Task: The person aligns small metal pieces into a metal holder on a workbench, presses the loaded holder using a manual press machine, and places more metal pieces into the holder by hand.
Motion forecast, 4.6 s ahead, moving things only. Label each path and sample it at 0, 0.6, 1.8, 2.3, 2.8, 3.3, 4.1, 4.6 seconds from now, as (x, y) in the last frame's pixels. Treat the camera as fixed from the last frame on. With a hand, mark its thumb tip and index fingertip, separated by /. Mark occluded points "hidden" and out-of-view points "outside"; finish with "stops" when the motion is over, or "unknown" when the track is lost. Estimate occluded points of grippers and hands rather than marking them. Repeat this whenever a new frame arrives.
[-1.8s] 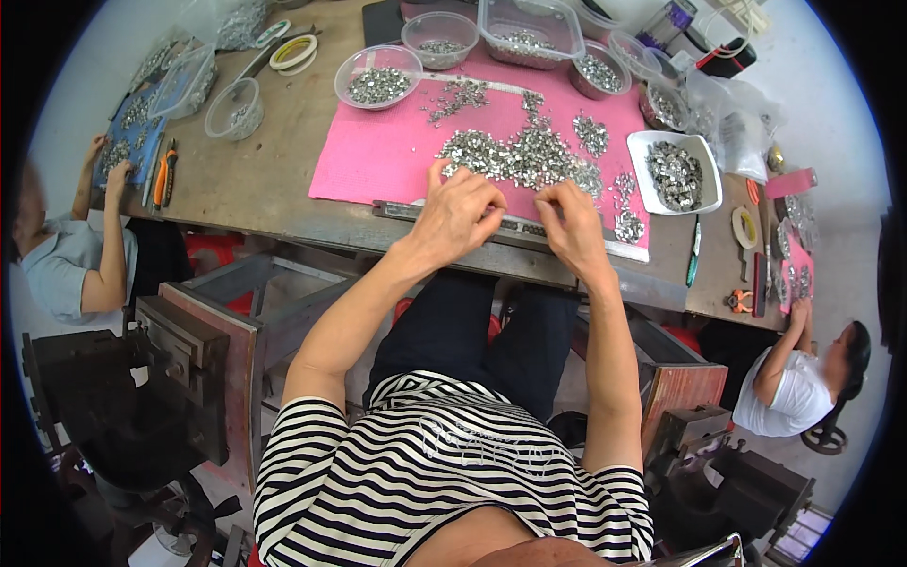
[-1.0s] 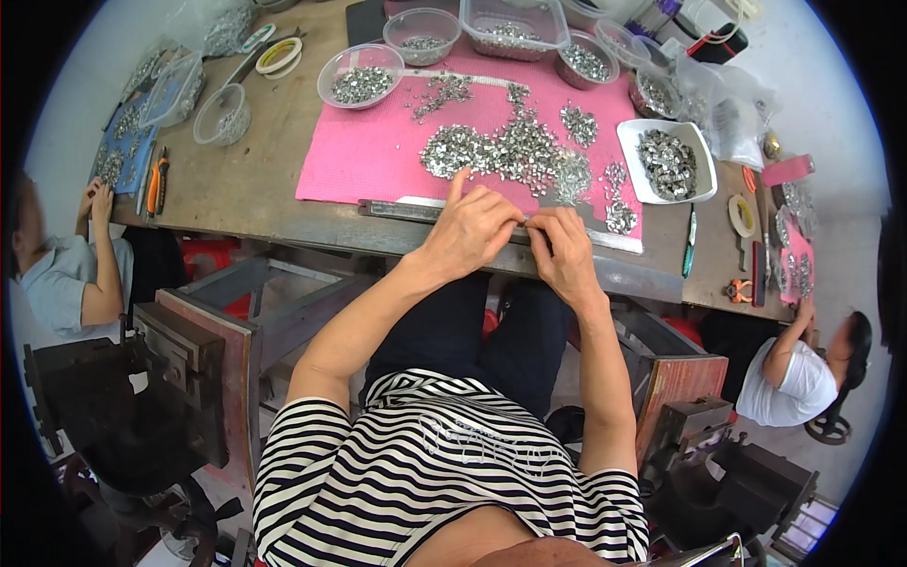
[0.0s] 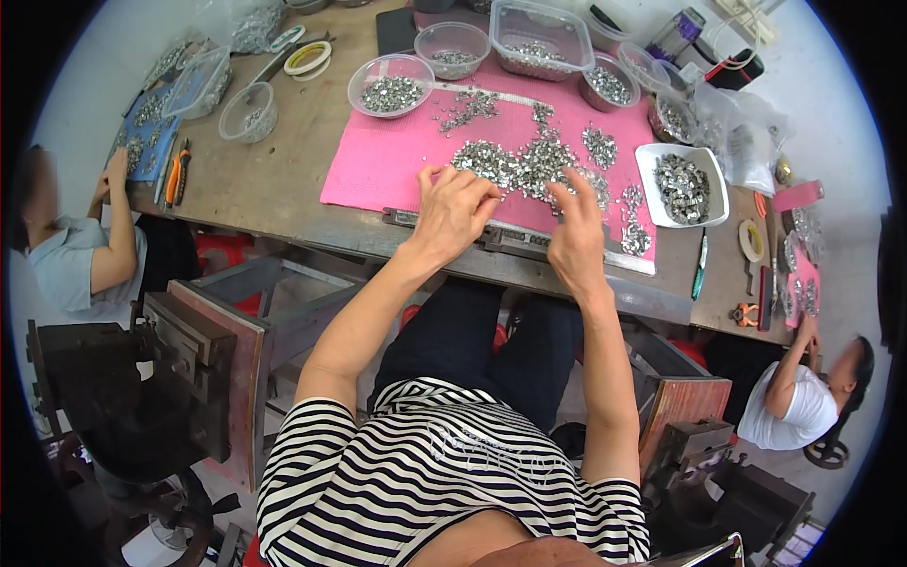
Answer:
left hand: (493, 201)/(494, 196) (490, 201)/(492, 194) (486, 198)/(486, 195) (484, 201)/(481, 198) (484, 197)/(482, 196) (545, 246)/(547, 238) (489, 192)/(491, 187) (502, 195)/(498, 192)
right hand: (566, 217)/(552, 185) (522, 197)/(516, 192) (554, 238)/(555, 233) (528, 200)/(532, 196) (564, 225)/(569, 222) (563, 251)/(568, 246) (565, 249)/(574, 239) (580, 249)/(584, 243)

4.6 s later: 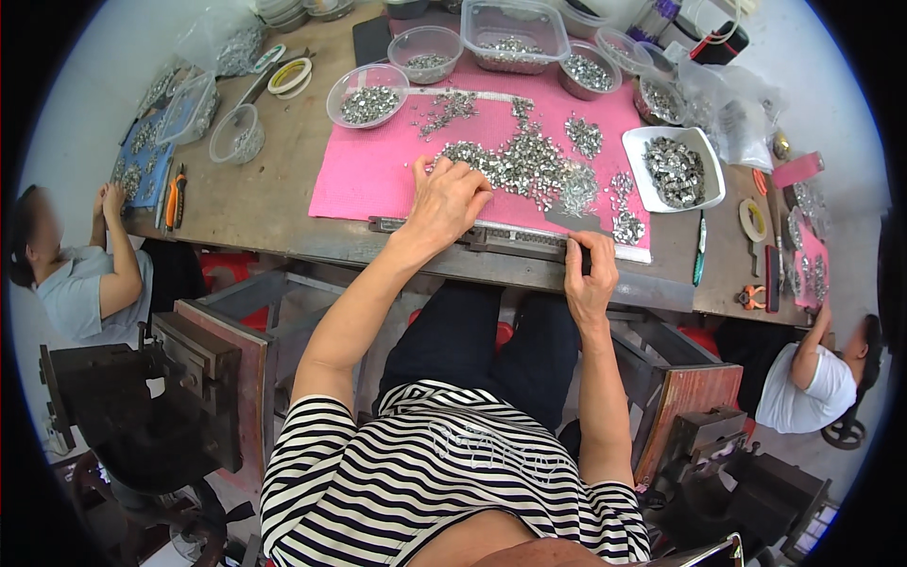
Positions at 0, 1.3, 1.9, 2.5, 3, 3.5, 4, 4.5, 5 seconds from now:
left hand: (487, 194)/(482, 191) (538, 230)/(543, 214) (495, 217)/(502, 204) (490, 215)/(486, 209) (488, 215)/(485, 210) (482, 207)/(479, 203) (484, 211)/(480, 205) (489, 213)/(498, 206) (492, 214)/(492, 207)
right hand: (570, 242)/(574, 235) (576, 238)/(579, 234) (562, 216)/(560, 206) (562, 221)/(562, 216) (550, 220)/(555, 218) (555, 219)/(560, 219) (558, 217)/(564, 214) (556, 215)/(558, 208) (553, 214)/(557, 208)

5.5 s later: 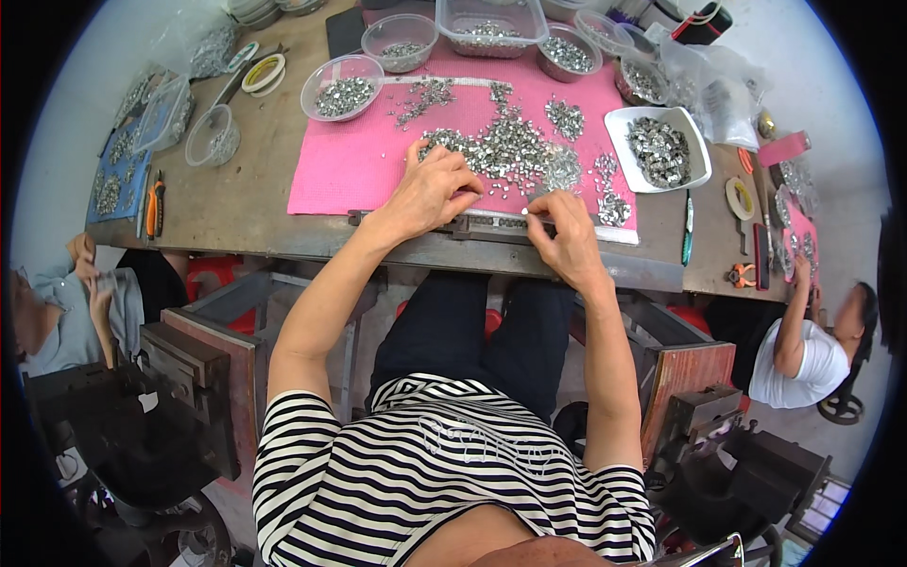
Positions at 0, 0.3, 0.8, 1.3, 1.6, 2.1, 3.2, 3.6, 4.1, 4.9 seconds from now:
left hand: (473, 200)/(474, 192) (473, 198)/(473, 192) (477, 197)/(476, 191) (499, 224)/(496, 213) (500, 228)/(498, 216) (505, 225)/(503, 217) (491, 187)/(485, 184) (490, 193)/(486, 185) (487, 203)/(482, 198) (524, 222)/(521, 217)
right hand: (532, 218)/(536, 211) (522, 228)/(524, 220) (514, 201)/(515, 193) (530, 219)/(531, 216) (529, 224)/(529, 218) (531, 193)/(533, 189) (532, 187)/(533, 182) (539, 220)/(541, 216) (536, 196)/(539, 191) (546, 205)/(552, 203)

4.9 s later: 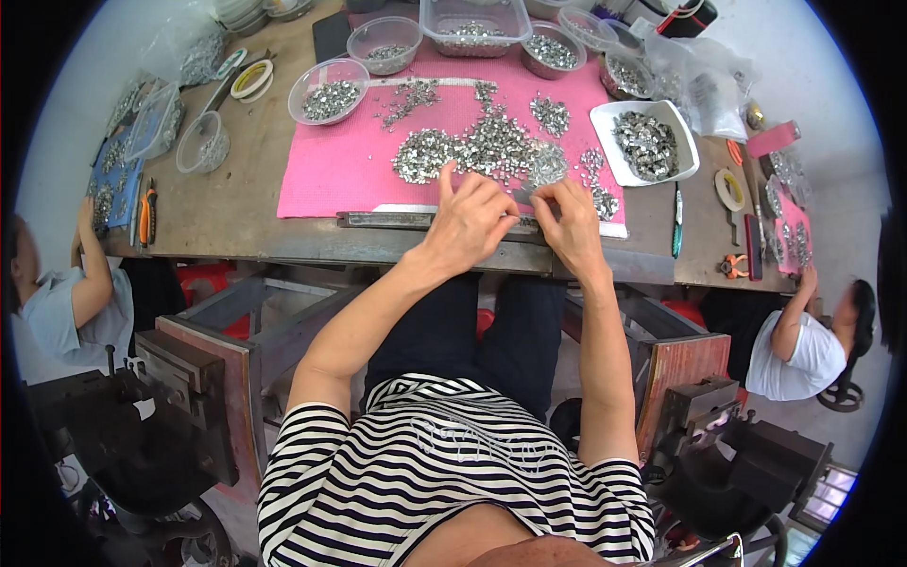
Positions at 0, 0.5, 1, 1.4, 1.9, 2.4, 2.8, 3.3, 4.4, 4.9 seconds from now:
hinged metal holder bar: (452, 224) (453, 222) (444, 224) (448, 223) (510, 233) (492, 234) (493, 235) (486, 236) (485, 228) (486, 227)
left hand: (511, 219)/(508, 213) (485, 204)/(491, 197) (381, 230)/(371, 207) (373, 239)/(373, 204) (512, 240)/(520, 212) (504, 242)/(514, 219) (508, 245)/(519, 216) (506, 100)/(504, 92) (484, 198)/(482, 191) (482, 197)/(481, 193)
right hand: (533, 201)/(539, 199) (536, 225)/(539, 218) (528, 226)/(530, 215) (535, 224)/(534, 215) (566, 240)/(569, 226) (561, 193)/(561, 190) (540, 131)/(539, 126) (566, 188)/(569, 183) (531, 231)/(530, 224) (536, 239)/(533, 226)

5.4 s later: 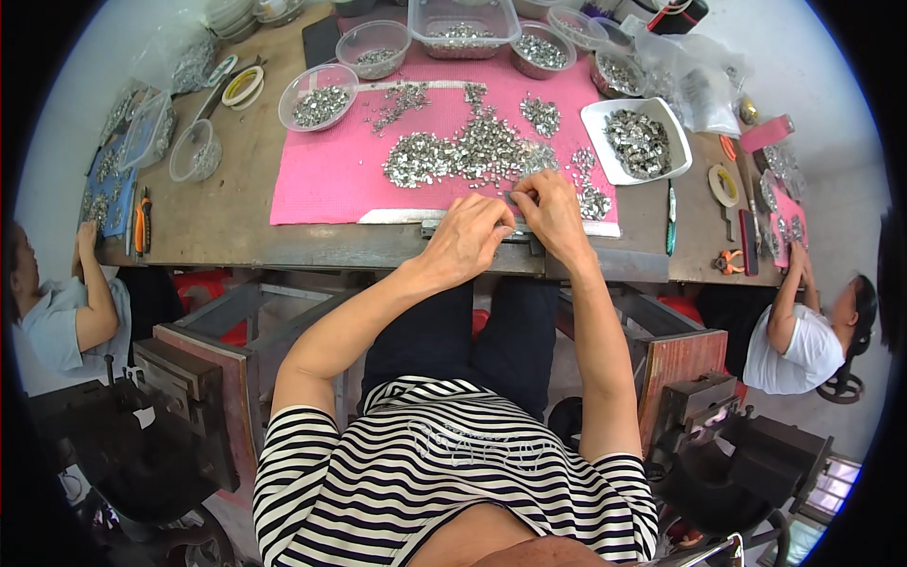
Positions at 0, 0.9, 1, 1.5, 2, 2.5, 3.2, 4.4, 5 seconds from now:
left hand: (504, 229)/(505, 223) (513, 189)/(512, 179) (513, 188)/(512, 179) (504, 195)/(509, 187) (500, 225)/(498, 219) (505, 228)/(505, 223) (504, 244)/(507, 221) (423, 132)/(422, 102) (413, 103)/(414, 96)
right hand: (514, 197)/(518, 193) (544, 208)/(547, 204) (544, 208)/(547, 204) (554, 209)/(559, 204) (521, 231)/(528, 217) (534, 222)/(535, 214) (552, 218)/(556, 211) (466, 116)/(465, 112) (435, 105)/(438, 103)

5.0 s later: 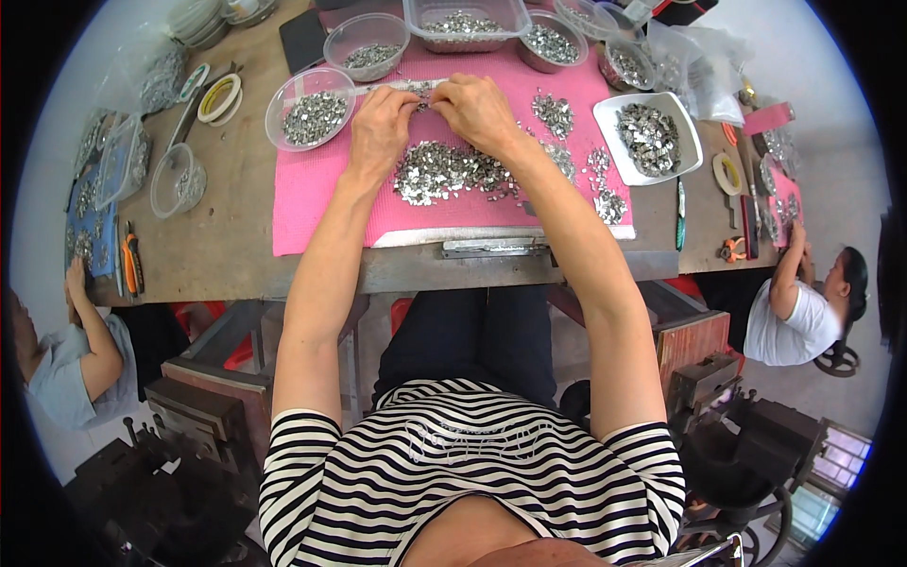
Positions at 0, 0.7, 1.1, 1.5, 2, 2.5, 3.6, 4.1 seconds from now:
left hand: (412, 104)/(413, 96) (469, 199)/(482, 191) (446, 199)/(449, 188) (454, 207)/(450, 202) (457, 210)/(456, 205) (483, 241)/(483, 234) (459, 185)/(455, 180) (461, 191)/(459, 187)
right hand: (436, 105)/(439, 103) (510, 205)/(509, 196) (503, 199)/(506, 194) (512, 209)/(512, 203) (512, 208)/(506, 201) (513, 209)/(512, 203) (510, 239)/(513, 233) (510, 240)/(514, 234)

